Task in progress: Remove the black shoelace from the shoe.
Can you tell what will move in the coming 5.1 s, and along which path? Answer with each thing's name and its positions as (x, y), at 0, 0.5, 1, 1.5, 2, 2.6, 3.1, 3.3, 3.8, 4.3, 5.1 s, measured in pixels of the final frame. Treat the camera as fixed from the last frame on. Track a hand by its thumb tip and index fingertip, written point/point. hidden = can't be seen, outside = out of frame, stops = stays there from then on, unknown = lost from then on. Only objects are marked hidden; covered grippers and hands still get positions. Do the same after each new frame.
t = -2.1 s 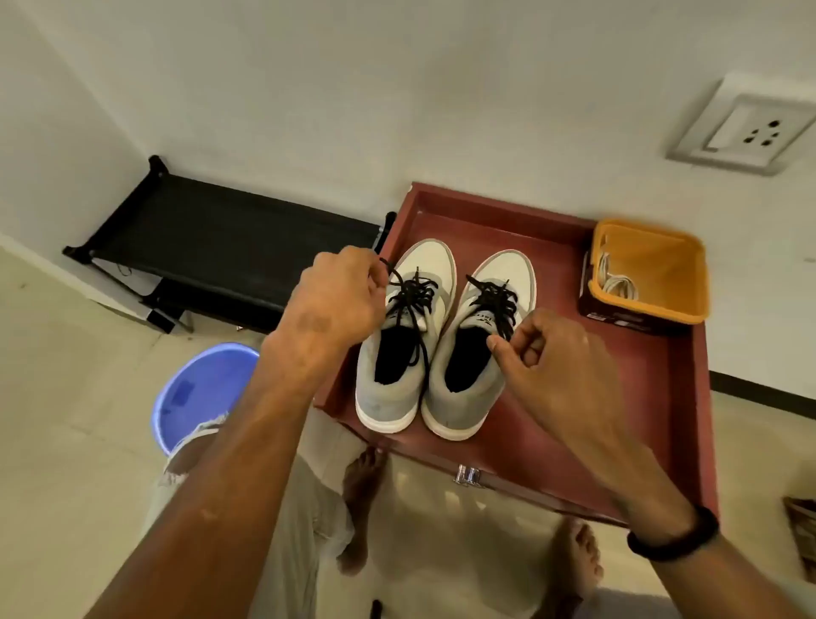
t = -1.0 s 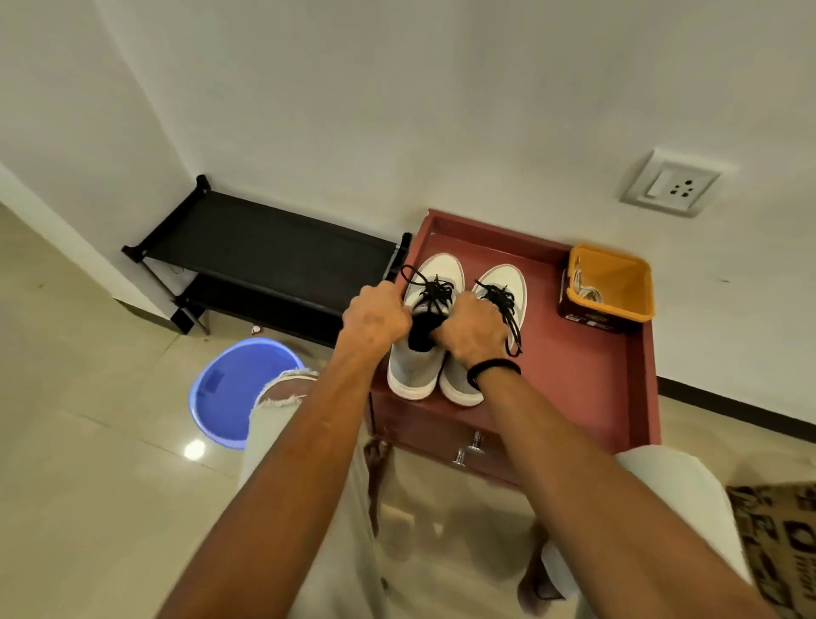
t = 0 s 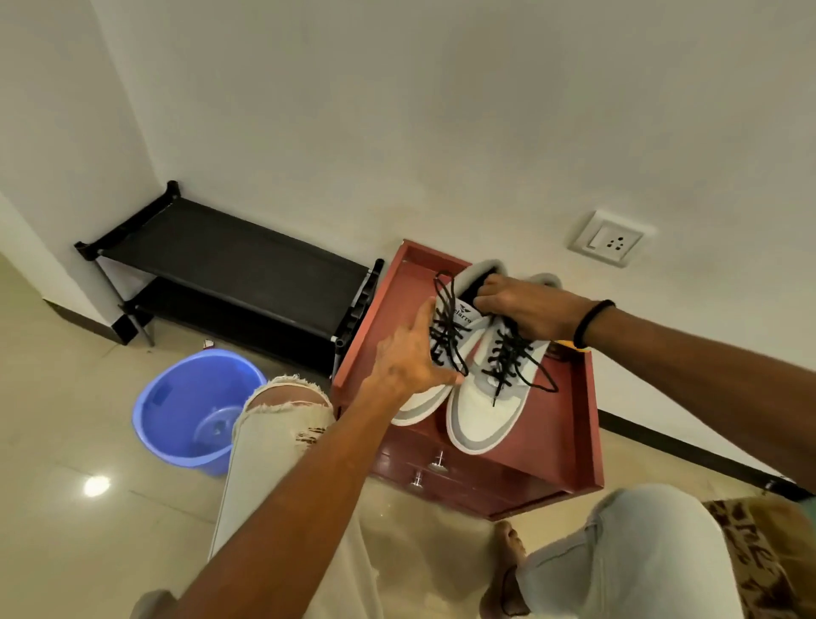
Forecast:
white and grey sneaker: (500, 370) (458, 373) (506, 363) (506, 363) (506, 363) (506, 367) (503, 372) (503, 372) (503, 372) (503, 372) (512, 375)
white and grey sneaker: (444, 338) (411, 341) (399, 340) stops
black shoelace: (510, 355) (465, 356) (482, 360) (497, 366) (499, 368) (508, 354) (506, 350) (505, 351) (500, 361) (497, 358) (517, 354)
left hand: (462, 381)/(428, 298) (416, 361)/(389, 304) (479, 366)/(473, 345) (496, 340)/(496, 333) (506, 335)/(507, 328) (510, 336)/(517, 334) (533, 305)/(533, 299) (535, 295)/(535, 289) (514, 340)/(509, 346) (486, 354)/(493, 354) (533, 340)/(525, 336)
right hand: (508, 315)/(498, 321) (471, 320)/(459, 296) (495, 353)/(506, 329) (512, 352)/(526, 339) (508, 344)/(509, 343) (540, 306)/(537, 306) (525, 336)/(521, 318) (510, 344)/(510, 329) (517, 337)/(518, 329) (521, 336)/(517, 323) (565, 301)/(550, 312)

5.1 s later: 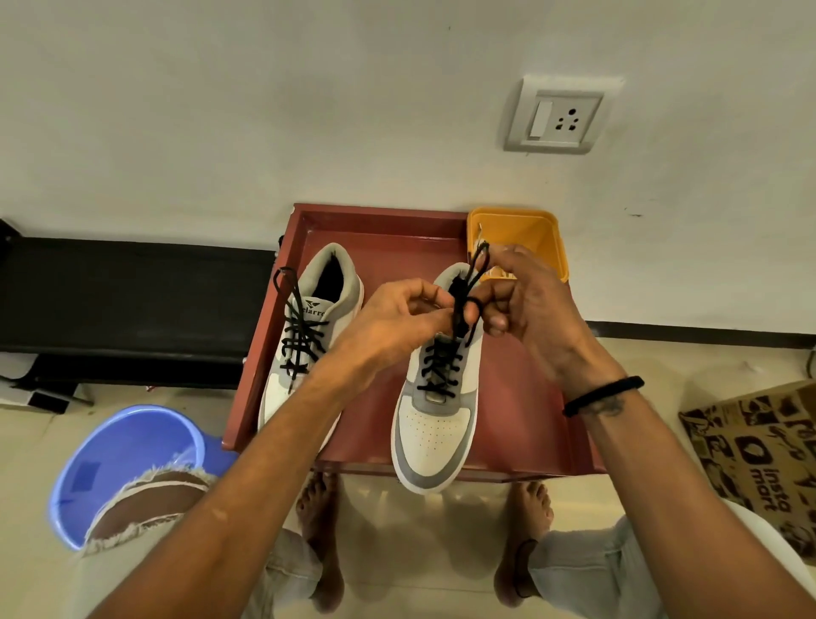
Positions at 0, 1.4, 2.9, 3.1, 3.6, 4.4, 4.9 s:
white and grey sneaker: (439, 379) (444, 377) (457, 380) stops
black shoelace: (453, 332) (451, 367) (456, 366) (455, 366) (436, 356) (451, 366) (451, 367)
left hand: (463, 314)/(455, 307) (457, 345)/(456, 336) (464, 339)/(466, 318) (456, 322)/(452, 312) (344, 283)/(319, 286) (454, 332)/(455, 321) (454, 337)/(452, 325)
right hand: (494, 244)/(479, 263) (457, 375)/(464, 320) stops

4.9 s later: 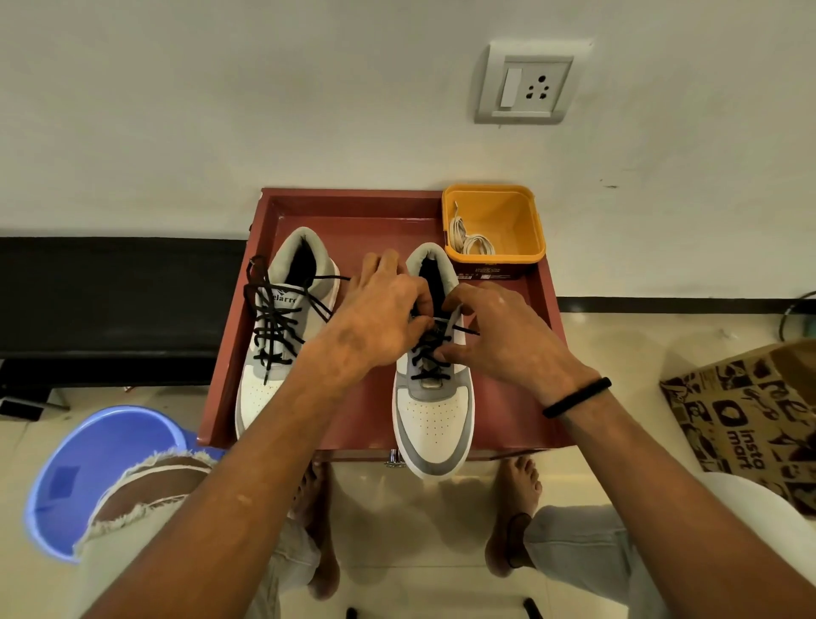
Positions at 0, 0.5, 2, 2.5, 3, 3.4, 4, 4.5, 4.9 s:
left hand: (431, 318)/(429, 306) (333, 296)/(314, 276) (397, 329)/(415, 307) (403, 330)/(420, 293) (405, 324)/(426, 276) (417, 326)/(428, 280) (411, 332)/(424, 317) (395, 338)/(419, 320) (400, 338)/(418, 320)
right hand: (433, 353)/(443, 306) (427, 345)/(436, 308) (447, 318)/(451, 319) (429, 322)/(430, 291) (439, 318)/(441, 313) (448, 304)/(448, 307) (484, 272)/(482, 280) (472, 250)/(470, 253) (443, 330)/(445, 331)

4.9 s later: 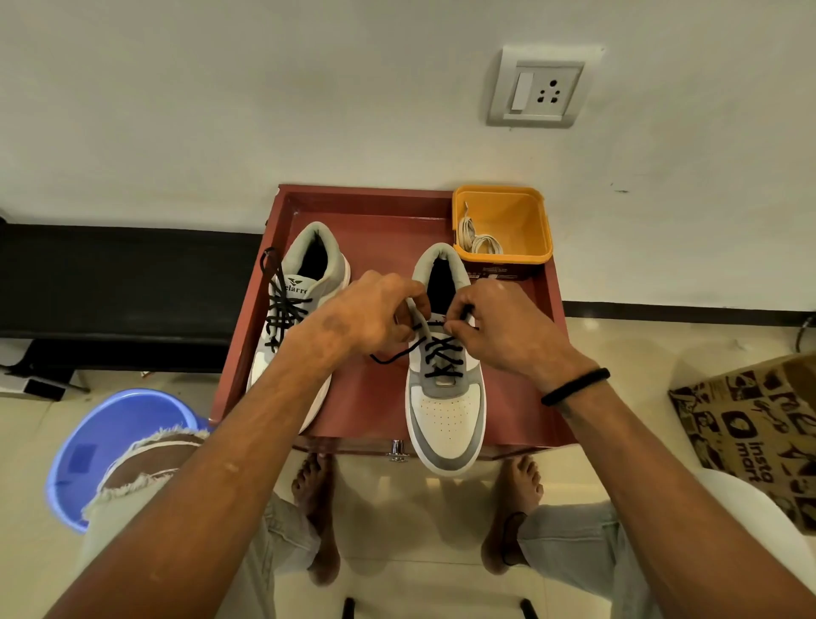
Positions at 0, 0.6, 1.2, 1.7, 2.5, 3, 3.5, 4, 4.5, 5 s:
left hand: (405, 332)/(423, 315) (417, 333)/(427, 317) (453, 335)/(450, 330) (456, 326)/(440, 301) (451, 329)/(454, 316) (450, 330)/(453, 314) (450, 326)/(451, 305) (438, 307)/(438, 288) (399, 271)/(391, 269) (447, 330)/(448, 314)
right hand: (447, 325)/(449, 326) (472, 305)/(492, 318) (484, 324)/(450, 296) (491, 316)/(455, 302) stops

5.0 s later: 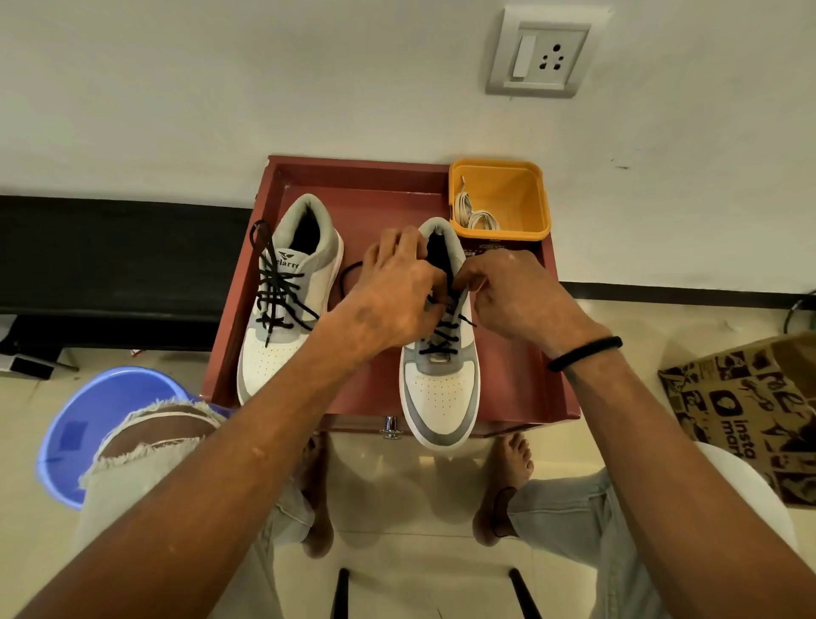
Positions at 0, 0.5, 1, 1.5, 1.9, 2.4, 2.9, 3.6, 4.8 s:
white and grey sneaker: (439, 334) (438, 333) (437, 333) (448, 378) (444, 386) (440, 391) (455, 381) (454, 376) (442, 389)
black shoelace: (440, 329) (416, 328) (419, 336) (434, 379) (440, 378) (441, 382) (445, 377) (453, 375) (433, 384)
left hand: (443, 305)/(444, 289) (392, 264)/(354, 278) (430, 302)/(425, 293) (431, 340)/(434, 328) (411, 369)/(434, 325) (412, 383)/(432, 347) (427, 371)/(440, 339) (438, 360)/(429, 342) (434, 374)/(407, 359)
right hand: (483, 294)/(453, 278) (452, 288)/(442, 280) (433, 320)/(440, 313) (442, 363)/(443, 332) (473, 351)/(476, 350) (518, 334)/(504, 331) (471, 360)/(467, 358) (488, 322)/(483, 322) (442, 373)/(443, 347)

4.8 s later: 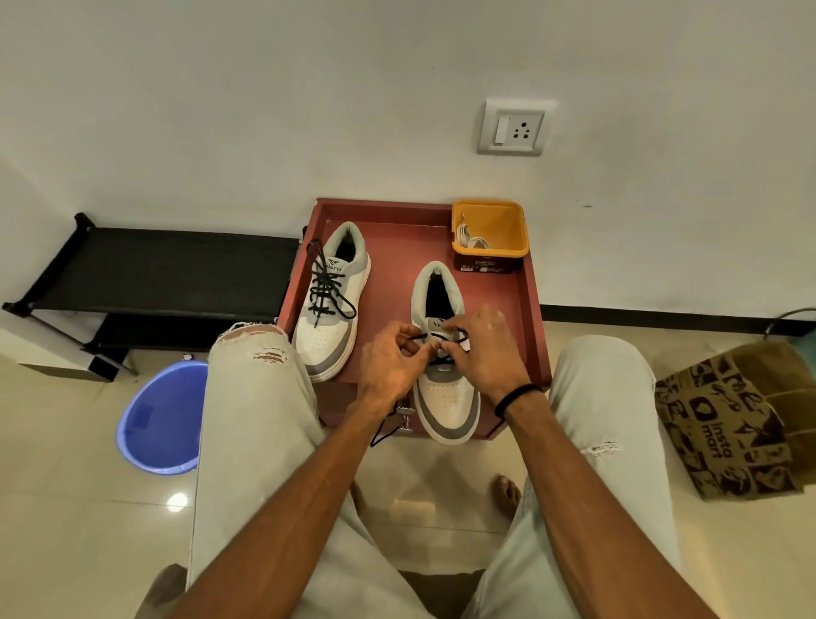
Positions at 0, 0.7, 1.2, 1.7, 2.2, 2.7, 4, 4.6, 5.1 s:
black shoelace: (437, 351) (434, 347) (446, 339) (452, 346) (459, 342) (452, 347) (447, 342) (439, 337) (418, 344)
left hand: (437, 340)/(418, 332) (415, 352)/(407, 346) (434, 337)/(427, 320) (442, 349)/(440, 324) (448, 333)/(444, 335) (432, 328)/(428, 333) (427, 330)/(421, 327) (436, 351)/(442, 332) (368, 308)/(365, 307)
right hand: (444, 343)/(445, 325) (447, 324)/(444, 325) (469, 310)/(463, 312) (493, 306)/(491, 303) (481, 295)/(477, 292) (445, 365)/(446, 321) (442, 370)/(450, 312) stops

